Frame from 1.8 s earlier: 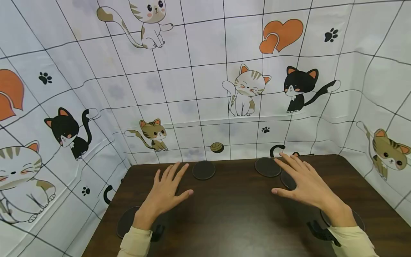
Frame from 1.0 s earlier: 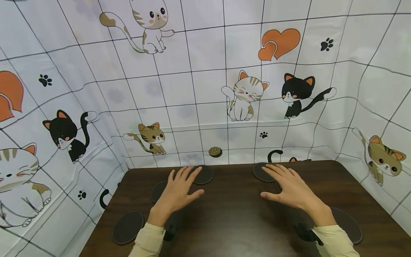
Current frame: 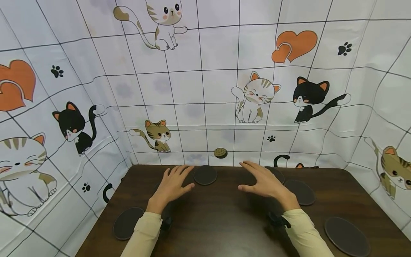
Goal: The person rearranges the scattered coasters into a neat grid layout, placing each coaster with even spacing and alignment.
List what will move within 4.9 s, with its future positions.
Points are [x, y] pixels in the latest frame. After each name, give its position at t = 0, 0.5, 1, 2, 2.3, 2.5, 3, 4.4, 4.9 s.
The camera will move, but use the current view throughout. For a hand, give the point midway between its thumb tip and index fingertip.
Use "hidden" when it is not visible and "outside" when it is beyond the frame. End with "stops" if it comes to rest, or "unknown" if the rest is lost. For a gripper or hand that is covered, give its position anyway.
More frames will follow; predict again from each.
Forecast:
right hand: [242, 175] [237, 177] [227, 174] [217, 175] [215, 175] [215, 175] [214, 178] [219, 176] [219, 177]

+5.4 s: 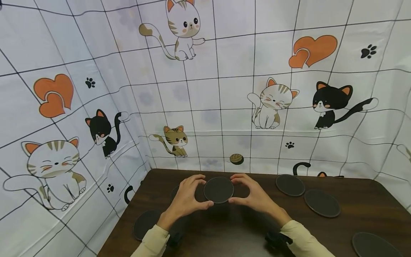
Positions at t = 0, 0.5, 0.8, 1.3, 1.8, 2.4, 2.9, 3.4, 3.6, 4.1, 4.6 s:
round dark coaster: [219, 190] [219, 199] [219, 202] [217, 208] [216, 215] [217, 216] [217, 218] [218, 220] stops
left hand: [211, 193] [210, 203] [209, 206] [207, 211] [206, 215] [206, 217] [207, 219] [207, 219] [207, 219] [206, 209] [208, 207]
right hand: [232, 191] [233, 200] [233, 202] [231, 209] [230, 214] [230, 216] [230, 218] [231, 219] [232, 218] [242, 209] [255, 204]

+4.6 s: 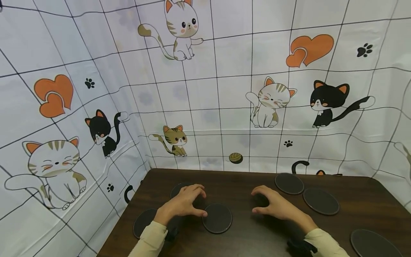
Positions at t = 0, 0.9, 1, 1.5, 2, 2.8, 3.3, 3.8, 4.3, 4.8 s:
left hand: [207, 206] [225, 199] [228, 198] [241, 198] [246, 194] [261, 189] [270, 182] [276, 182] [275, 182] [279, 182]
right hand: [254, 203] [278, 202] [281, 202] [289, 202] [302, 199] [307, 191] [305, 189] [303, 186] stops

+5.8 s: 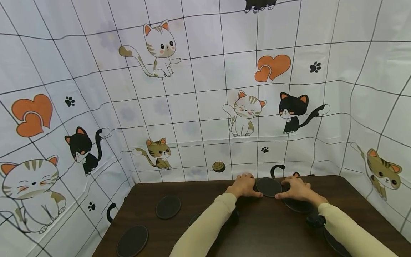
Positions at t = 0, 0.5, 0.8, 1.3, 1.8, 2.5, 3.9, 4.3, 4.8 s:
round dark coaster: [269, 187] [269, 187] [269, 187] [268, 185] [262, 180] [253, 187] [242, 197] [238, 202] [236, 207]
left hand: [261, 190] [261, 188] [261, 189] [259, 188] [254, 183] [245, 191] [231, 200] [226, 206] [224, 210]
right hand: [281, 189] [280, 188] [280, 188] [278, 187] [273, 183] [266, 189] [256, 198] [251, 201] [249, 206]

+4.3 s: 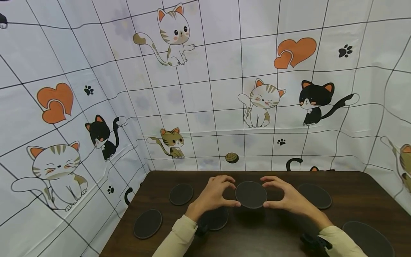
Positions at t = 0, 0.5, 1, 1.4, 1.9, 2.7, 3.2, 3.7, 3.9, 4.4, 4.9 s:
round dark coaster: [251, 195] [249, 200] [247, 202] [246, 203] [246, 208] [245, 212] [245, 214] stops
left hand: [239, 198] [236, 202] [234, 203] [234, 203] [234, 208] [234, 211] stops
right hand: [265, 195] [262, 199] [260, 202] [259, 203] [258, 206] [257, 211] [257, 214] [257, 215] [257, 215] [257, 216] [260, 213]

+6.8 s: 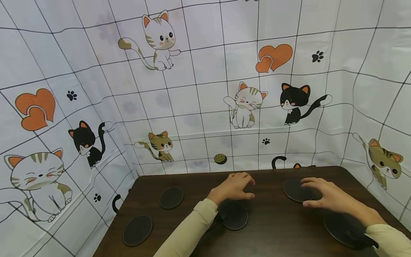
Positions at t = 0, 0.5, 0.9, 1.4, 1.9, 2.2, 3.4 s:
left hand: [256, 190] [269, 188] [276, 187] [284, 185] [288, 187] [289, 189] [290, 193]
right hand: [303, 195] [312, 195] [312, 195] [312, 191] [312, 191] [313, 192] [310, 194]

